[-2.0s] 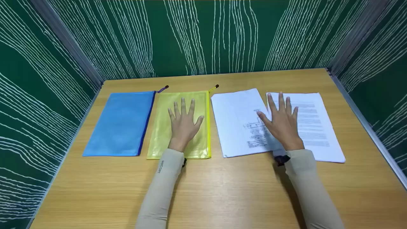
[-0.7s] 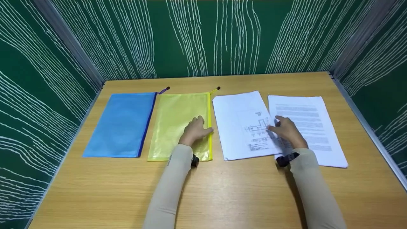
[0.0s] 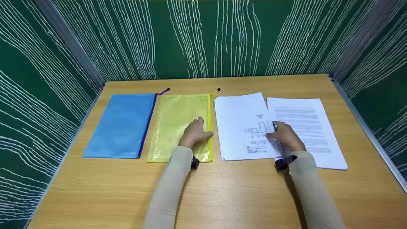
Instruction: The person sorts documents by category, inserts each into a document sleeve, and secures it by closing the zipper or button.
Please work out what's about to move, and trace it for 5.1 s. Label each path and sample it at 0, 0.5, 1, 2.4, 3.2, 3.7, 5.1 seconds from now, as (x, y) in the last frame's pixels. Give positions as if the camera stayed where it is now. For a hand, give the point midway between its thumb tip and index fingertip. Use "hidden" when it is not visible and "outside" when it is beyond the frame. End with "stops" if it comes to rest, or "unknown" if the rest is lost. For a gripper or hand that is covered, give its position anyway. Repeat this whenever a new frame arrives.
white papers with technical drawing: (245, 127) (244, 126) (243, 126) (242, 120) (237, 120) (234, 119) (234, 121)
left hand: (216, 127) (216, 123) (215, 122) (211, 120) (211, 120) (212, 120) (218, 121)
right hand: (276, 128) (279, 124) (278, 125) (277, 123) (273, 122) stops

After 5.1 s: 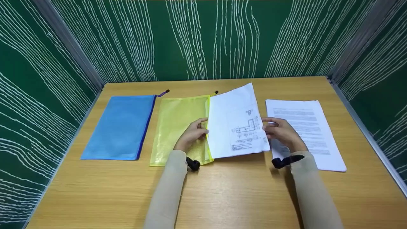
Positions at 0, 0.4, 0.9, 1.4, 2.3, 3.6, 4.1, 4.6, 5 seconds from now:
yellow translucent zipper sleeve: (183, 129) (184, 129) (185, 130) (187, 130) (190, 131) (194, 131) (195, 131) stops
white papers with technical drawing: (233, 123) (231, 124) (228, 125) (225, 126) (219, 127) (213, 129) (211, 129) (208, 130) (206, 130)
left hand: (217, 123) (218, 123) (218, 123) (220, 123) (223, 124) (226, 124) (228, 125) stops
right hand: (270, 122) (268, 123) (265, 124) (261, 125) (254, 127) (247, 129) (243, 130) (241, 130) (239, 130)

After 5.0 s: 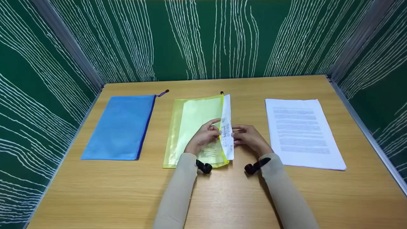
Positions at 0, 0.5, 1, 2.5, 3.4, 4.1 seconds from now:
left hand: (229, 124) (231, 125) (232, 125) (234, 126) (228, 108) (229, 114)
right hand: (238, 130) (236, 131) (234, 132) (244, 126) (249, 115) (250, 110)

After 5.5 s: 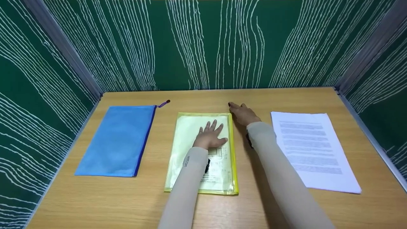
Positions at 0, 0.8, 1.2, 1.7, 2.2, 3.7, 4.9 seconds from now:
right hand: (241, 110) (255, 113) (256, 115) (253, 121) (252, 123) (254, 129) (255, 135)

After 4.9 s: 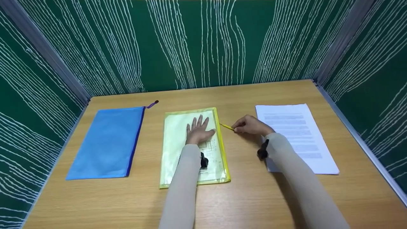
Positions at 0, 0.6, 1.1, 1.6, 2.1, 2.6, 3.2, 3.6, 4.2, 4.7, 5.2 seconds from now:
right hand: (242, 128) (242, 133) (242, 135) (244, 137) (244, 139) (245, 142) (247, 148) (248, 151) (250, 154) (253, 159) (258, 165)

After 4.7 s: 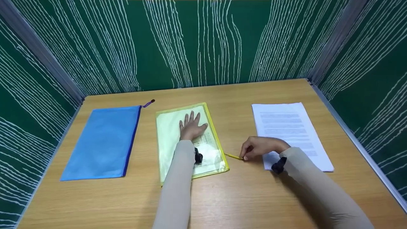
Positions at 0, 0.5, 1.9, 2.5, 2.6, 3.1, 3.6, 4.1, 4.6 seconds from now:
right hand: (250, 158) (255, 163) (259, 170) (251, 161) (249, 159) (240, 136) (234, 131) (228, 133) (227, 141)

